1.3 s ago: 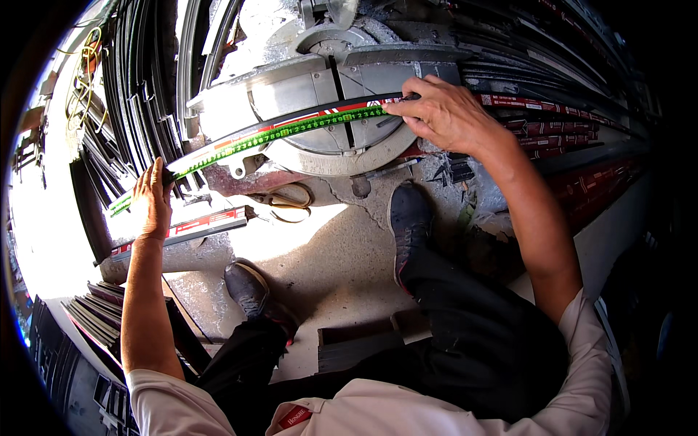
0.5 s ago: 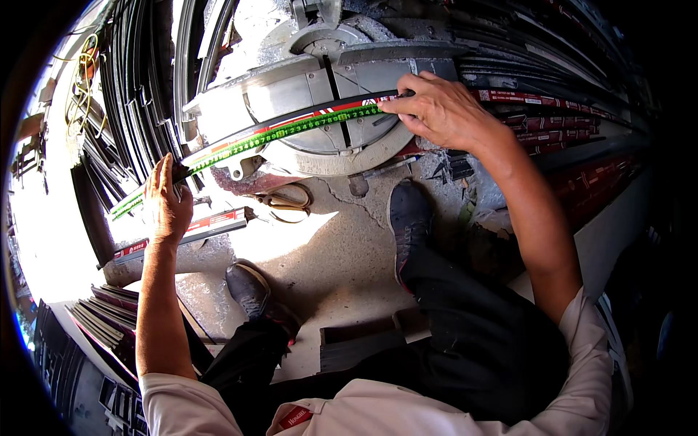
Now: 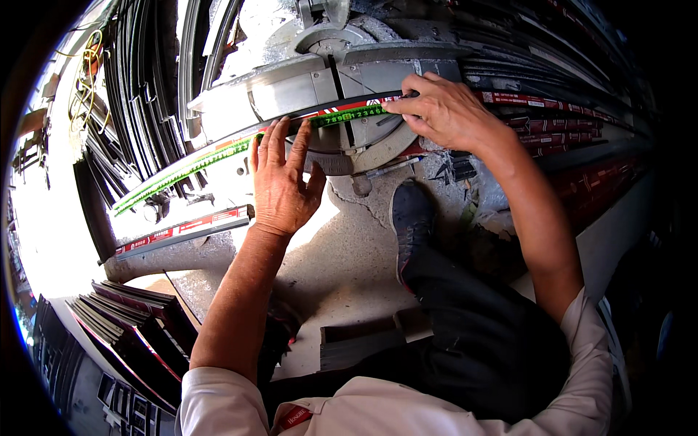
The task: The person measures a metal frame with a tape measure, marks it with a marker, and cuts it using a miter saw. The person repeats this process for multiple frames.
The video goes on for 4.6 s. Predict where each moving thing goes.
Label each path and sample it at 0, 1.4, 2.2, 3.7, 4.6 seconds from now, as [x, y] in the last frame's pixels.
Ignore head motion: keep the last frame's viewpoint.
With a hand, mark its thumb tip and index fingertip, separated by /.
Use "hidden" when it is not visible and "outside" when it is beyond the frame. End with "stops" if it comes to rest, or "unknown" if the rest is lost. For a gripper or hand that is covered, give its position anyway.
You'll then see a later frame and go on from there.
tape measure with green blade and black case: [316, 122] [290, 131] hidden [280, 132] [282, 131]
white marker with blue end: hidden hidden hidden [428, 117] [374, 80]
long black metal profile with red label: [365, 100] [384, 98] hidden [382, 99] [378, 101]
left hand: [312, 167]/[308, 118] [362, 160]/[354, 109] unknown
right hand: [413, 115]/[394, 107] [422, 128]/[415, 77] [394, 163]/[396, 170] [410, 117]/[411, 117] [359, 96]/[357, 90]

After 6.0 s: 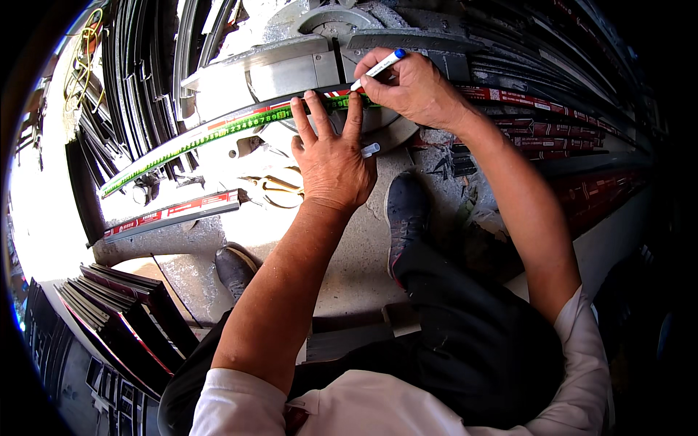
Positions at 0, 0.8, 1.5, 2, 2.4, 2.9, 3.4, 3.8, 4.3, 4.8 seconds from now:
white marker with blue end: [377, 70] [377, 68] [378, 68] [388, 61] [441, 122] [401, 134] [421, 139] [419, 161] hidden hidden
right hand: [361, 83]/[361, 78] [362, 82]/[361, 78] [363, 82]/[360, 77] [367, 72]/[364, 65] [422, 124]/[421, 118] [380, 142]/[383, 142] [412, 134]/[408, 141] [397, 163]/[397, 172] [421, 122]/[455, 82] [412, 114]/[412, 86]

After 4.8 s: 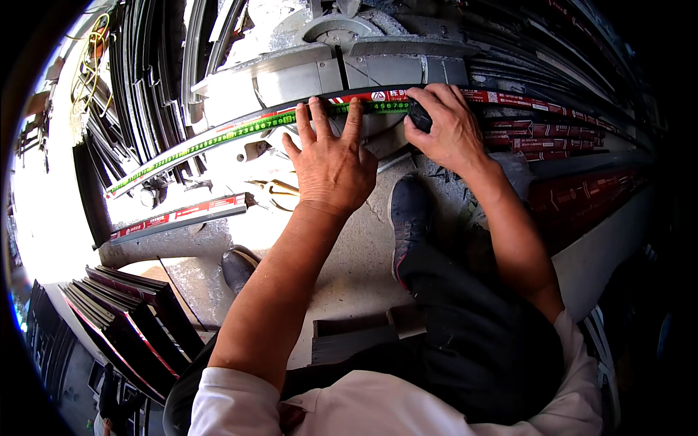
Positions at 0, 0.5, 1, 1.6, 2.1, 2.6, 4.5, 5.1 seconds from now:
tape measure with green blade and black case: [284, 120] [344, 154] [312, 216] [309, 195] [315, 193] stops
long black metal profile with red label: [387, 95] [389, 94] [388, 95] [391, 96] [389, 97] [389, 96] [383, 69] [382, 69]
left hand: [361, 152]/[354, 99] [326, 123]/[301, 94] [221, 151]/[208, 118] [192, 158]/[185, 142] [191, 158]/[184, 143] [189, 158]/[183, 142] [203, 125]/[201, 109] [202, 119]/[199, 106]
right hand: [413, 118]/[413, 91] [412, 158]/[411, 132] [407, 199]/[404, 177] [428, 158]/[427, 143] [493, 109]/[490, 82] [492, 107]/[490, 87] [489, 84]/[487, 63] [488, 84]/[487, 64]

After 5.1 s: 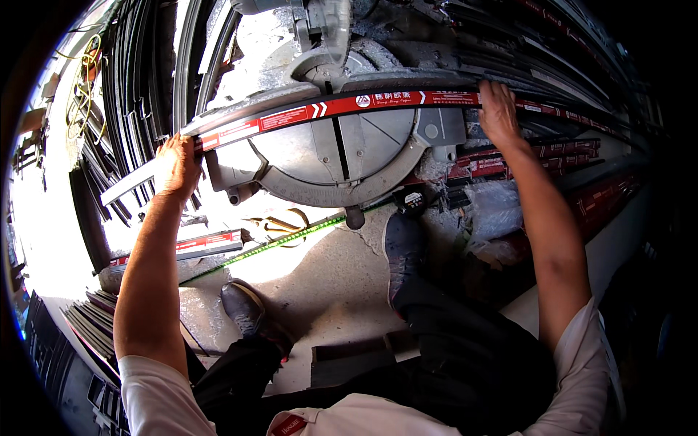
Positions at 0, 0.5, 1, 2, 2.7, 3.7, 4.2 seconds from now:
long black metal profile with red label: [373, 100] [372, 100] [373, 100] [374, 100] [374, 100] [377, 97] [389, 98]
right hand: [482, 107]/[480, 87] [481, 109]/[479, 85] [460, 108]/[460, 66] [439, 105]/[462, 66] [437, 104]/[462, 69] unknown

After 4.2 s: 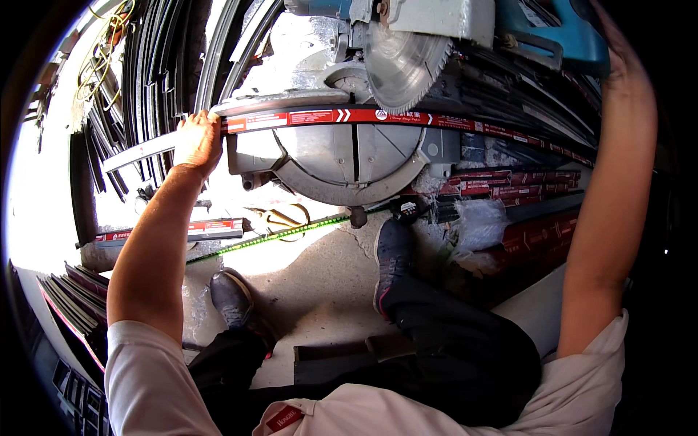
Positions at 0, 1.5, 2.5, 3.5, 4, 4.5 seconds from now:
long black metal profile with red label: [390, 116] [346, 114] [345, 114] [345, 114] [343, 114] [337, 117]
miter saw head with teal handle: hidden hidden [390, 115] [393, 114] [398, 113] [409, 115]

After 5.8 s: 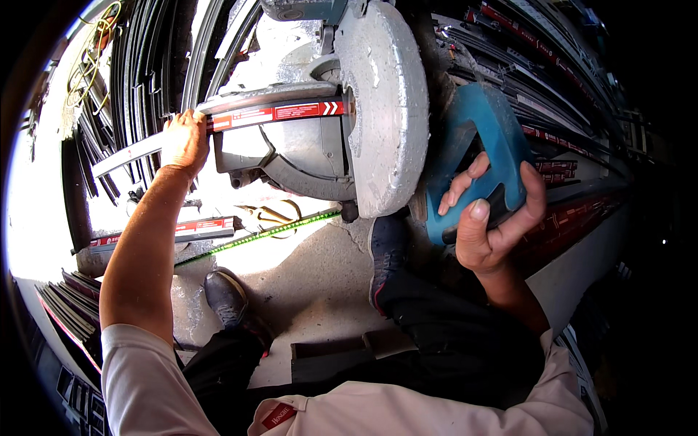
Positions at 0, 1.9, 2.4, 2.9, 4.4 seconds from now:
tape measure with green blade and black case: [294, 225] [294, 225] [294, 225] [296, 216] [265, 170]
long black metal profile with red label: [336, 108] [436, 100] stops
miter saw head with teal handle: [393, 109] hidden hidden hidden outside
left hand: [198, 125]/[197, 123] [153, 226]/[158, 213] [152, 234]/[151, 212] [179, 290]/[174, 278] [185, 350]/[188, 345]

